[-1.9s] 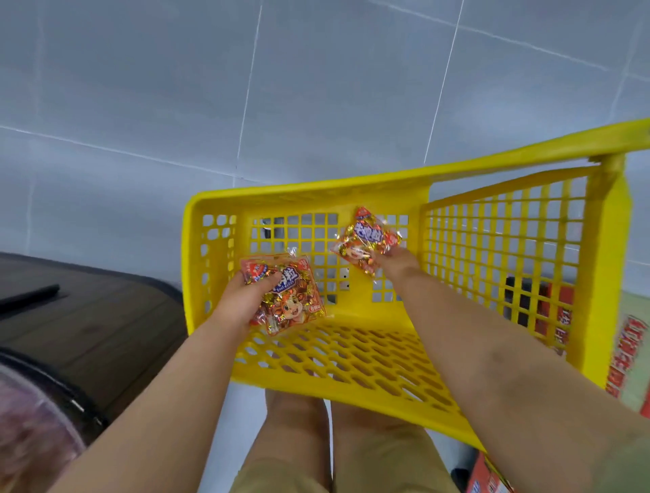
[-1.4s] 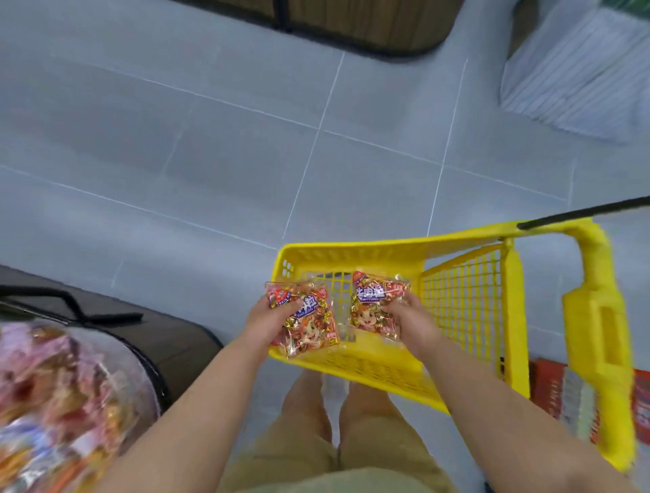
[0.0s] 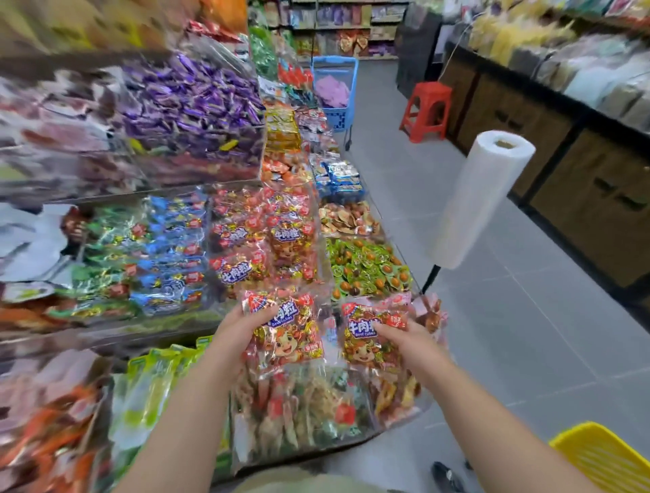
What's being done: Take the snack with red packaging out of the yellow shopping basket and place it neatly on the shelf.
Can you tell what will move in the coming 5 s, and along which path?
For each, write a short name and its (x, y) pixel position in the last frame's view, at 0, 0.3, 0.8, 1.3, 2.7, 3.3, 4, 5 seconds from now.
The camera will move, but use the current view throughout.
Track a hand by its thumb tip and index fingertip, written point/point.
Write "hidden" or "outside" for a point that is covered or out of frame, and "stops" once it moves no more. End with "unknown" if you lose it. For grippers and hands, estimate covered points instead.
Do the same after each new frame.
red beef snack packet: (283, 327) (240, 288) (221, 270) (221, 265) (225, 259) (239, 264) (292, 249) (291, 262)
red beef snack packet: (372, 333) (339, 296) (290, 242) (289, 235) (293, 234) (287, 230) (282, 219) (282, 224)
left hand: (282, 305)/(263, 296) (227, 265)/(209, 262) (206, 257)/(199, 256) (206, 254)/(200, 252) (205, 237)/(196, 241) (223, 242)/(219, 245) (271, 247)/(267, 240) (290, 262)/(277, 237)
right hand: (370, 322)/(384, 314) (346, 292)/(348, 277) (298, 237)/(293, 230) (303, 240)/(295, 236) (302, 234)/(300, 220) (291, 250)/(295, 233) (304, 254)/(311, 242) (294, 223)/(289, 227)

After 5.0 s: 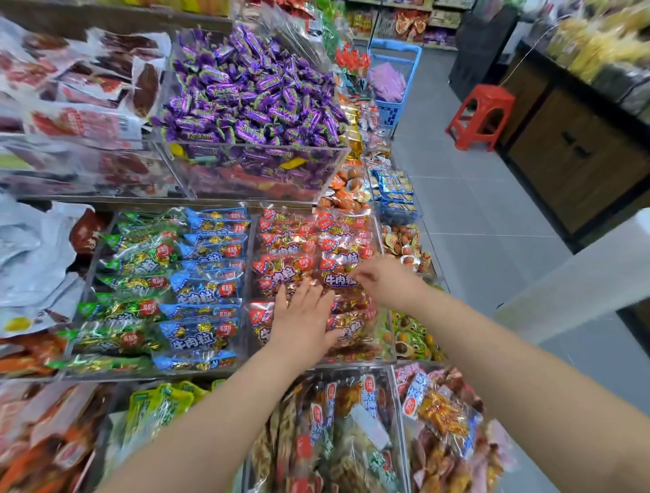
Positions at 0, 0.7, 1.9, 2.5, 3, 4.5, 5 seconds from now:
left hand: (345, 325)/(330, 284) (346, 317)/(341, 236) (302, 326)/(288, 329) (297, 323)/(290, 290) (287, 323)/(289, 310) (295, 288)/(294, 270) (299, 296)/(293, 284)
right hand: (357, 275)/(348, 275) (346, 277)/(348, 270) (330, 317)/(329, 278) (367, 326)/(369, 304) (336, 331)/(332, 279) (336, 333)/(334, 275) (331, 339)/(334, 281)

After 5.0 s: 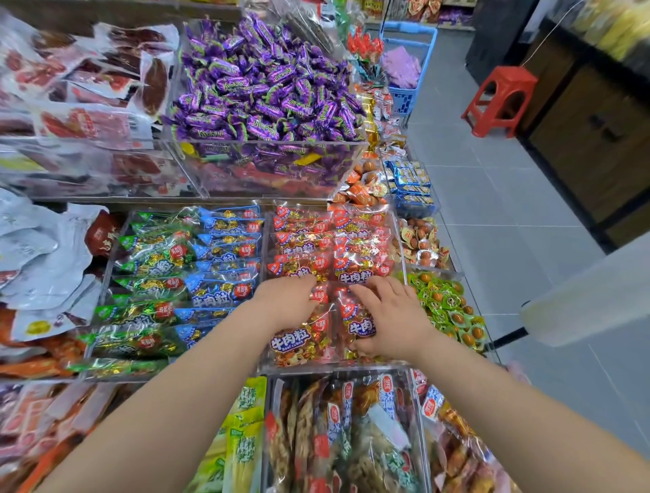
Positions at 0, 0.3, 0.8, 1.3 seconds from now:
left hand: (315, 297)/(309, 283) (305, 301)/(317, 276) (325, 343)/(319, 257) (325, 303)/(312, 269)
right hand: (349, 340)/(351, 281) (347, 329)/(361, 283) (341, 338)/(364, 265) (362, 318)/(377, 273)

